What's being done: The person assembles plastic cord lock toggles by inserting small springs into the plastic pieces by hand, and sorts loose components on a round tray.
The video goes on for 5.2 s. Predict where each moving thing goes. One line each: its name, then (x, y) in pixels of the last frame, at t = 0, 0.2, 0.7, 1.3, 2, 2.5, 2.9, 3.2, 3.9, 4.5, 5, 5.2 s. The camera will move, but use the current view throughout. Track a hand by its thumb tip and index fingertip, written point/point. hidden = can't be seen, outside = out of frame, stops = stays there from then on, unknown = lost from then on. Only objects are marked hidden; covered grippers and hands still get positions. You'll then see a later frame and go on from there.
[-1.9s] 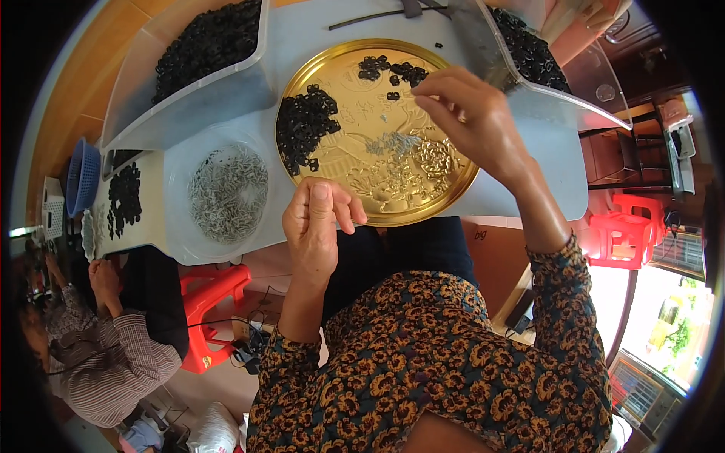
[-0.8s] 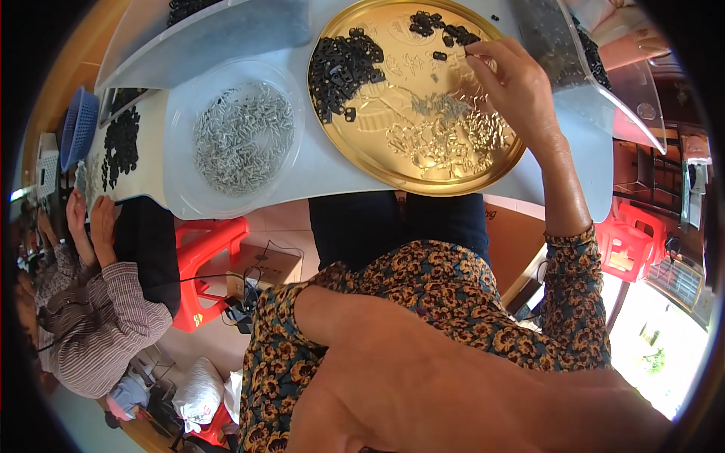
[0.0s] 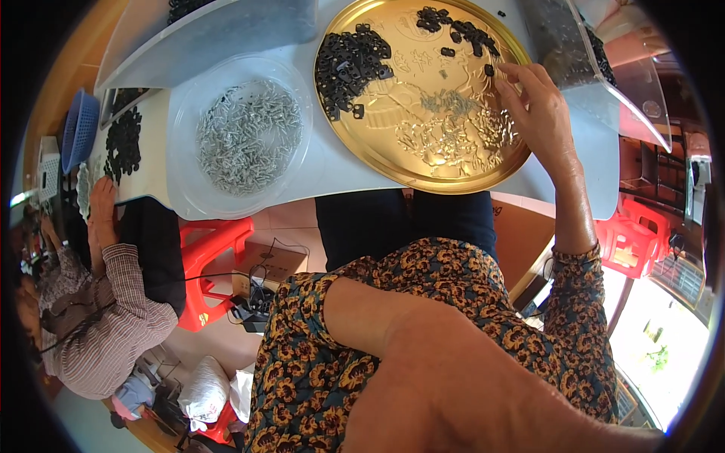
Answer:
black oval cord lock housing: hidden hidden hidden hidden hidden hidden hidden hidden hidden hidden (427, 37) (458, 36)
left hand: (469, 436)/(604, 367) (527, 363)/(633, 326) (471, 314)/(534, 264) (441, 257)/(505, 226) (397, 232)/(465, 200) unknown
right hand: (503, 83)/(503, 70) (497, 87)/(498, 72) (494, 72)/(489, 48) (490, 62)/(484, 35) (455, 67)/(459, 55) (457, 77)/(465, 54) (431, 61)/(437, 40) (431, 48)/(432, 31) (431, 50)/(420, 25) (411, 29)/(412, 24) (432, 22)/(426, 15) (467, 31)/(458, 23)

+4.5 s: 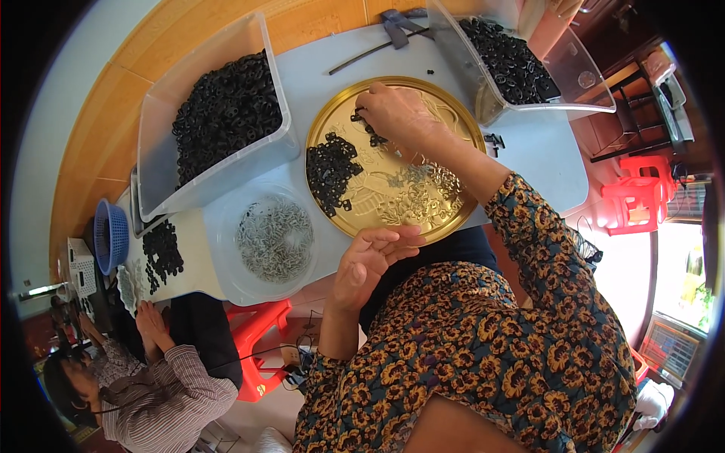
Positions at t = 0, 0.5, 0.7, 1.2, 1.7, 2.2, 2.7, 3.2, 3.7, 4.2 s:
black oval cord lock housing: hidden (379, 118) (400, 110) (394, 110) (395, 117) (402, 123) (410, 129) (418, 136) (422, 129) (415, 128)
left hand: (357, 267)/(396, 230) (389, 258)/(404, 226) (415, 228)/(419, 217) (370, 107)/(373, 99) (363, 102)/(370, 94) (369, 118)/(374, 107) (365, 111)/(367, 105) (393, 112)/(401, 107) (381, 120)/(393, 112) (367, 135)/(371, 130)
right hand: (366, 114)/(367, 107) (378, 105)/(372, 98) (404, 104)/(397, 98) (406, 109)/(399, 101) (409, 118)/(404, 111) (395, 137)/(393, 129) (417, 148)/(412, 142) (422, 140)/(422, 131) (427, 134)/(422, 121) (422, 130)/(419, 122)

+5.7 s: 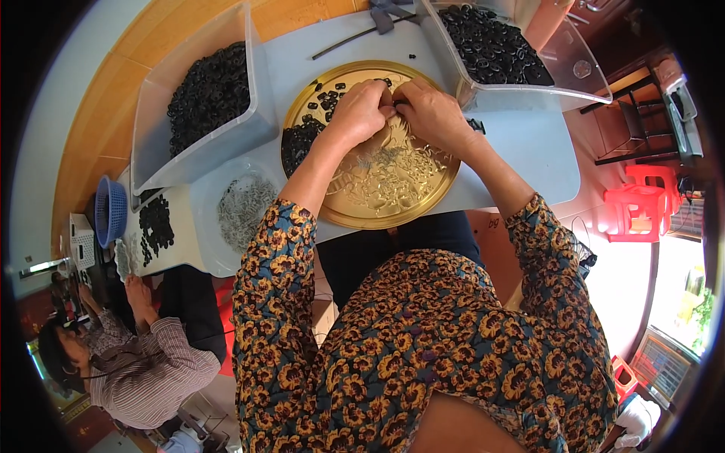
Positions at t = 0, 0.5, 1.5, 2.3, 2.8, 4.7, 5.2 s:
black plastic cord lock plunger: hidden (375, 94) (372, 161) (348, 212) (343, 214) (350, 191) (358, 184)
small metal spring: hidden hidden hidden hidden hidden (388, 168) (363, 174)
left hand: (391, 109)/(383, 103) (373, 100)/(372, 92) (371, 168)/(367, 155) (345, 216)/(344, 203) (339, 220)/(338, 207) (349, 198)/(346, 186) (354, 189)/(352, 179)
right hand: (403, 106)/(403, 97) (400, 102)/(398, 96) (386, 166)/(384, 159) (431, 131)/(437, 134) (399, 157)/(404, 148) (398, 173)/(393, 161) (370, 171)/(362, 169)

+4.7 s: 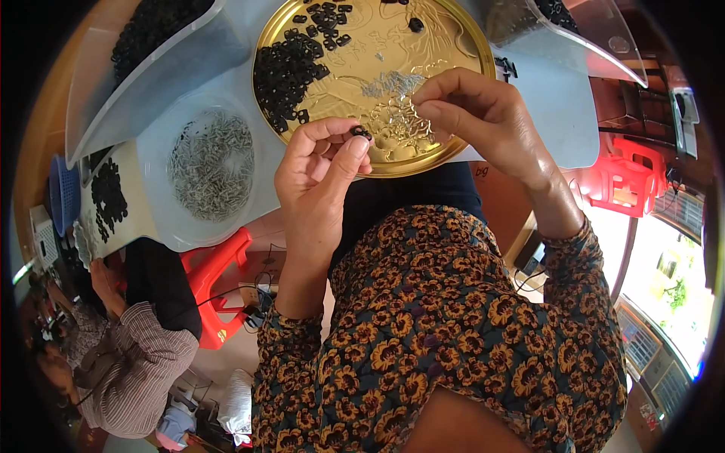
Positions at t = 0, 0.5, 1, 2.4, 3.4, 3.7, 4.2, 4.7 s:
black plastic cord lock plunger: (360, 133) (377, 124) (378, 122) (377, 123) (372, 113) (379, 114) (380, 125) (360, 131)
small metal spring: (413, 105) (384, 111) (387, 120) (388, 119) (385, 112) hidden hidden hidden
left hand: (359, 142)/(354, 125) (372, 131)/(367, 116) (375, 130)/(369, 112) (375, 129)/(371, 114) (367, 117)/(364, 105) (371, 119)/(369, 107) (374, 132)/(374, 122) (356, 136)/(353, 121)
right hand: (428, 114)/(418, 98) (398, 109)/(382, 103) (397, 118)/(380, 86) (399, 119)/(382, 81) (399, 111)/(385, 60) (396, 116)/(387, 65) (395, 126)/(385, 87) (434, 25)/(431, 17)

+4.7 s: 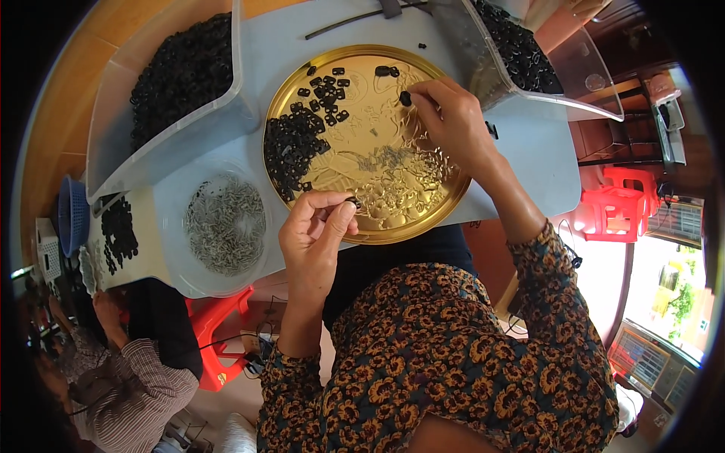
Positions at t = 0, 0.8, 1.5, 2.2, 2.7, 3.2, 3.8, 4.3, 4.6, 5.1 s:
black oval cord lock housing: (406, 99) (374, 151) (372, 169) (379, 163) (382, 172) (371, 176) (361, 179) (363, 198) (358, 205) (383, 162)
black plastic cord lock plunger: (352, 203) (360, 193) (365, 217) (369, 206) (364, 185) (363, 180) (356, 181) hidden hidden hidden
left hand: (349, 208)/(346, 194) (356, 196)/(350, 179) (363, 222)/(359, 209) (364, 212)/(362, 199) (357, 189)/(355, 175) (359, 188)/(357, 176) (353, 189)/(348, 181) (357, 203)/(377, 176) (360, 211)/(377, 196) (350, 208)/(350, 171)
right hand: (416, 97)/(414, 89) (388, 145)/(368, 135) (388, 167)/(361, 151) (386, 171)/(367, 151) (394, 175)/(382, 156) (383, 176)/(376, 159) (373, 180)/(370, 166) (376, 192)/(355, 151) (376, 198)/(351, 157) (396, 164)/(383, 116)

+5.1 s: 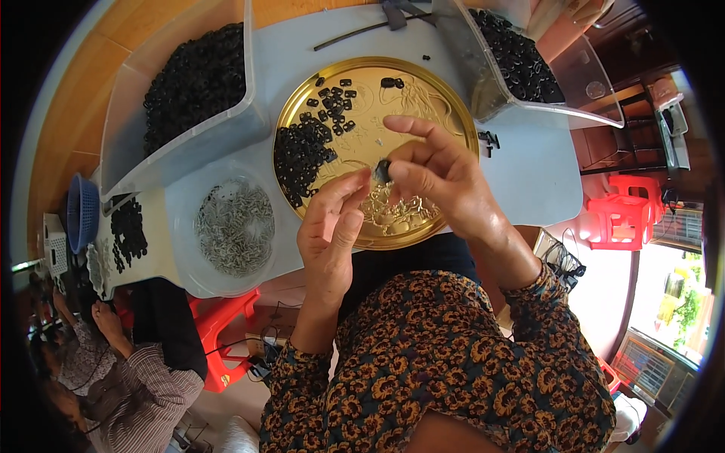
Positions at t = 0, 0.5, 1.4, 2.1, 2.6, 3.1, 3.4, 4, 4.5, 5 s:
black plastic cord lock plunger: (399, 84) (399, 84) (399, 84) (399, 84) (399, 84) (399, 84) (399, 84) (399, 84) (399, 84) (380, 87)
left hand: (351, 214)/(352, 180) (354, 213)/(359, 196) (352, 216)/(359, 203) (344, 218)/(353, 203) (333, 222)/(339, 208) unknown
right hand: (395, 172)/(383, 127) (503, 67)/(513, 44) (381, 102)/(376, 98) (395, 132)/(396, 126) (378, 154)/(380, 147) (372, 155)/(380, 148) (369, 144)/(378, 139) (373, 157)/(377, 148) (380, 144)/(382, 139) (423, 159)/(417, 151)

